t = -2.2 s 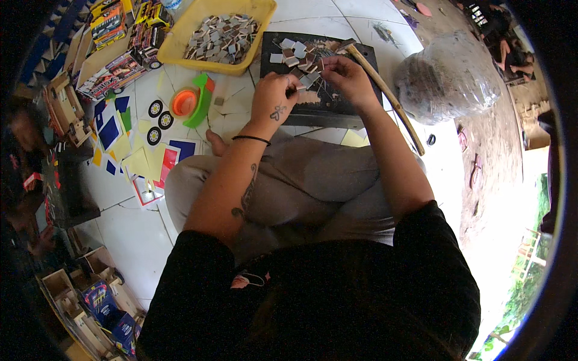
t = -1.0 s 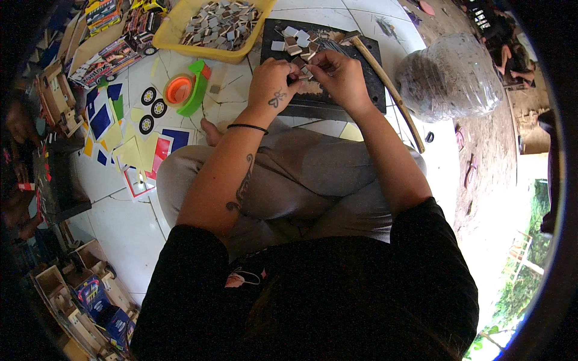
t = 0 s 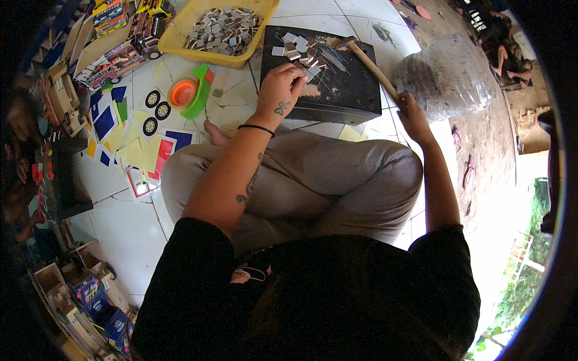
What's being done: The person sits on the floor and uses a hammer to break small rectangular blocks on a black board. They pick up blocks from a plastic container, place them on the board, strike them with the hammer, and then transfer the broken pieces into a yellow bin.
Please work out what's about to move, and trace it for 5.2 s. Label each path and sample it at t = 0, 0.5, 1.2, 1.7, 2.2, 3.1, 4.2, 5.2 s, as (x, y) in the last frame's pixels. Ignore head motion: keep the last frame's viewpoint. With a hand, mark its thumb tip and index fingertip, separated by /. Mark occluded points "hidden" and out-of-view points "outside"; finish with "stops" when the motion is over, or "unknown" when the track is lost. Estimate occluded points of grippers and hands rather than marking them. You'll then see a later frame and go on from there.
hammer with wooden handle: (387, 86) (362, 101) (359, 107) (383, 86) (386, 90) (386, 90) (386, 90) (361, 125)
small gray square block: (304, 78) (304, 78) (302, 78) (305, 81) (310, 94) (308, 86) (307, 75) (308, 81)
thin metal nail: (303, 72) (305, 73) (303, 72) (301, 68) (319, 75) (315, 75) (308, 72) (310, 78)
left hand: (306, 78)/(301, 76) (302, 79)/(300, 77) (302, 79)/(299, 77) (302, 70)/(304, 76) (313, 74)/(322, 90) (309, 89)/(311, 79) (307, 81)/(303, 79) (307, 84)/(302, 84)
right hand: (396, 112)/(397, 92) (395, 164)/(392, 130) (392, 160)/(390, 126) (390, 108)/(395, 100) (325, 67)/(320, 68) (320, 68)/(322, 65) (387, 112)/(391, 89) (385, 182)/(389, 150)

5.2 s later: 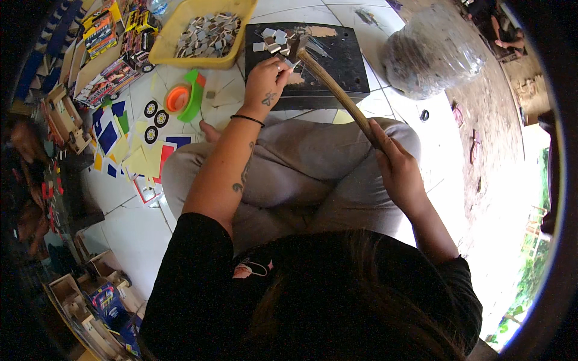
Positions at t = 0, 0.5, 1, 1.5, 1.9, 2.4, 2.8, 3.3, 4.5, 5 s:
hammer with wooden handle: (343, 97) (342, 85) (345, 80) (373, 58) (362, 56) (365, 60) (365, 60) (365, 60) (368, 62) (340, 68)
small gray square block: hidden hidden hidden hidden hidden (264, 52) (281, 65) (282, 66) (288, 63) (288, 62)
thin metal nail: hidden hidden hidden hidden hidden hidden (322, 34) (284, 57) stops
left hand: (291, 70)/(286, 70) (291, 69)/(286, 69) (291, 69)/(286, 68) (258, 54)/(251, 55) (231, 25)/(216, 19) (266, 57)/(262, 53) (281, 67)/(278, 61) (281, 71)/(279, 64) (286, 60)/(282, 60) (284, 61)/(280, 61)
right hand: (379, 153)/(377, 120) (379, 146)/(376, 113) (380, 146)/(378, 113) (386, 75)/(387, 66) (342, 60)/(342, 47) (324, 53)/(331, 51) (320, 45)/(318, 42) (287, 58)/(288, 55) (373, 82)/(373, 58) (379, 118)/(374, 97)

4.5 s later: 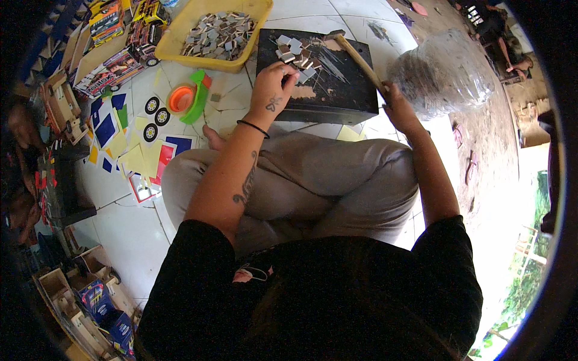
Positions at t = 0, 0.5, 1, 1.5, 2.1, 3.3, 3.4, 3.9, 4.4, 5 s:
hammer with wooden handle: (379, 84) (357, 95) (356, 100) (375, 85) (385, 91) (385, 91) (385, 91) (385, 91) (382, 83) (361, 105)
small gray square block: (300, 78) (300, 77) (301, 77) (301, 77) (310, 97) (309, 88) (308, 88) (302, 79) (306, 75) (302, 78)
thin metal nail: (297, 72) (298, 72) (299, 72) (298, 72) (318, 68) (324, 74) (324, 74) (305, 70) (304, 74) hidden
left hand: (298, 75)/(294, 74) (296, 75)/(292, 75) (297, 76)/(293, 75) (296, 76)/(293, 75) (313, 83)/(314, 87) (318, 83)/(321, 94) (316, 83)/(321, 95) (304, 82)/(300, 79) stops
right hand: (381, 104)/(384, 80) (388, 147)/(384, 124) (389, 147)/(387, 123) (393, 127)/(394, 111) (349, 76)/(351, 66) (331, 66)/(324, 73) (332, 67)/(326, 75) (306, 71)/(310, 71) (394, 110)/(397, 85) (388, 166)/(389, 134)

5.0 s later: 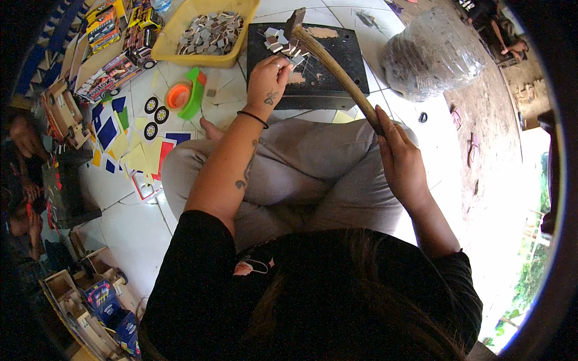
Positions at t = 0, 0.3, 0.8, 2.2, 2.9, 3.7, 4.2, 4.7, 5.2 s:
hammer with wooden handle: (346, 81) (344, 92) (345, 91) (349, 93) (312, 93) (306, 91) (307, 92) (344, 69) (350, 81)
small gray square block: (292, 66) (291, 66) (291, 65) (262, 79) (251, 84) (249, 84) (250, 84) (261, 75) (287, 64)
thin metal nail: hidden hidden hidden (278, 74) (265, 73) (263, 72) (263, 71) (267, 58) (285, 57)
left hand: (290, 66)/(287, 66) (291, 67)/(287, 66) (291, 68)/(286, 67) (268, 76)/(264, 69) (257, 79)/(253, 77) (254, 79)/(247, 78) (255, 79)/(247, 78) (264, 70)/(262, 65) (285, 61)/(280, 59)
right hand: (381, 141)/(378, 109) (384, 142)/(379, 112) (382, 146)/(379, 117) (377, 151)/(377, 124) (346, 141)/(337, 110) (340, 139)/(330, 108) (341, 139)/(331, 109) (364, 125)/(367, 96) (375, 140)/(375, 111)

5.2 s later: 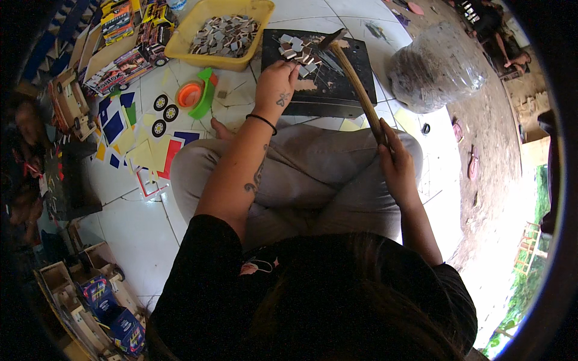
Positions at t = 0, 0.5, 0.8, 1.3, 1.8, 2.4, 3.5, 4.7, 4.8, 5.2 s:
hammer with wooden handle: (360, 90) (344, 90) (342, 93) (347, 82) (345, 91) (373, 71) stops
small gray square block: hidden hidden hidden hidden hidden hidden (286, 69) (299, 77) stops
left hand: (298, 67)/(293, 65) (299, 65)/(292, 68) (297, 66)/(290, 71) (297, 68)/(289, 72) (296, 71)/(289, 73) (235, 35)/(230, 37) (294, 71)/(282, 66) (297, 82)/(292, 76) stops
right hand: (381, 148)/(383, 120) (377, 149)/(372, 116) (377, 147)/(372, 113) (379, 143)/(377, 109) (376, 146)/(372, 115) (385, 91)/(388, 85) (324, 85)/(330, 82) (307, 67)/(308, 63) (306, 67)/(306, 64) (305, 70)/(308, 68)

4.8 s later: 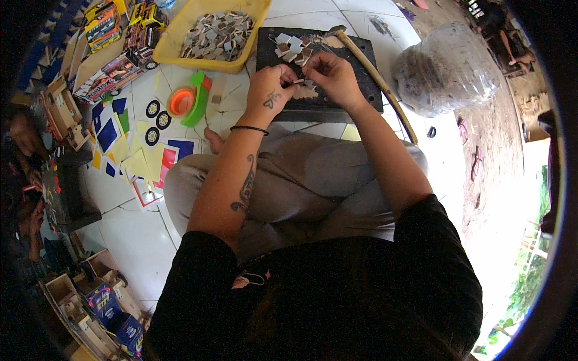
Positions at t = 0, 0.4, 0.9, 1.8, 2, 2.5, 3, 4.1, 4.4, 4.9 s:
hammer with wooden handle: (377, 80) (377, 80) (377, 80) (363, 103) (359, 116) (358, 109) (366, 98) (378, 78) stops
small gray square block: (298, 81) (298, 81) (297, 79) (309, 86) (309, 82) (310, 82) (310, 82) (314, 73) stops
small gray square block: hidden hidden hidden hidden hidden hidden hidden (309, 82) (303, 80) (295, 81)
right hand: (306, 71)/(306, 67) (305, 74)/(308, 72) (303, 77)/(307, 71) (397, 169)/(395, 141) (393, 178)/(392, 145) (392, 174)/(391, 141) (394, 172)/(394, 140) (349, 81)/(353, 72) (322, 67)/(328, 63) (317, 66)/(317, 61)

